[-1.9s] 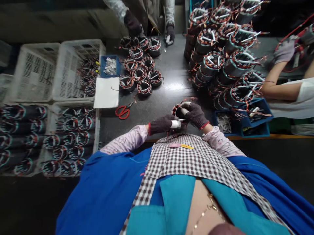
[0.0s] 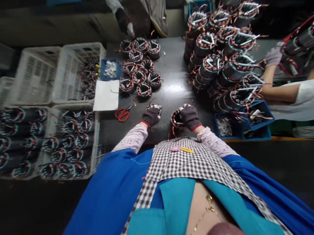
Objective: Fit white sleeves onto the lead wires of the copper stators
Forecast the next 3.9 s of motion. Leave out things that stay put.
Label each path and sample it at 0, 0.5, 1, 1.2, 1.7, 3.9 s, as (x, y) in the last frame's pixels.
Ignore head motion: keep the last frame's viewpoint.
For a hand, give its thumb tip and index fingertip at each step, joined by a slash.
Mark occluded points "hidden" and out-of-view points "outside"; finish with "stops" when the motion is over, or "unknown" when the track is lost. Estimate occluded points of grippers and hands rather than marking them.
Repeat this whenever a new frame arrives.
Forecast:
copper stator with white sleeves: (179, 119) (181, 117) (180, 118) (180, 118) (180, 119) (164, 102)
left hand: (160, 117)/(161, 112) (177, 127)/(178, 125) unknown
right hand: (180, 113)/(179, 114) (181, 112)/(180, 114) (181, 116)/(179, 116) (180, 115)/(178, 114) (181, 115)/(179, 114) (189, 120)/(189, 119)

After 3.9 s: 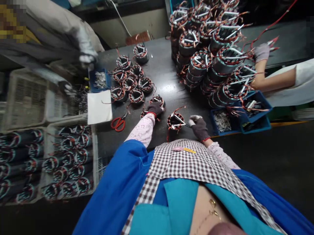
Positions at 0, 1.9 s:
left hand: (163, 109)/(161, 106) (172, 128)/(172, 124)
right hand: (186, 120)/(185, 118) (168, 119)/(168, 119)

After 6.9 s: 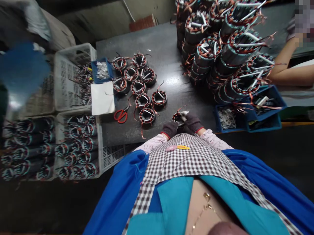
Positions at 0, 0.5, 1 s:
right hand: (181, 118)/(178, 117) (174, 125)/(172, 121) (172, 122)/(175, 120)

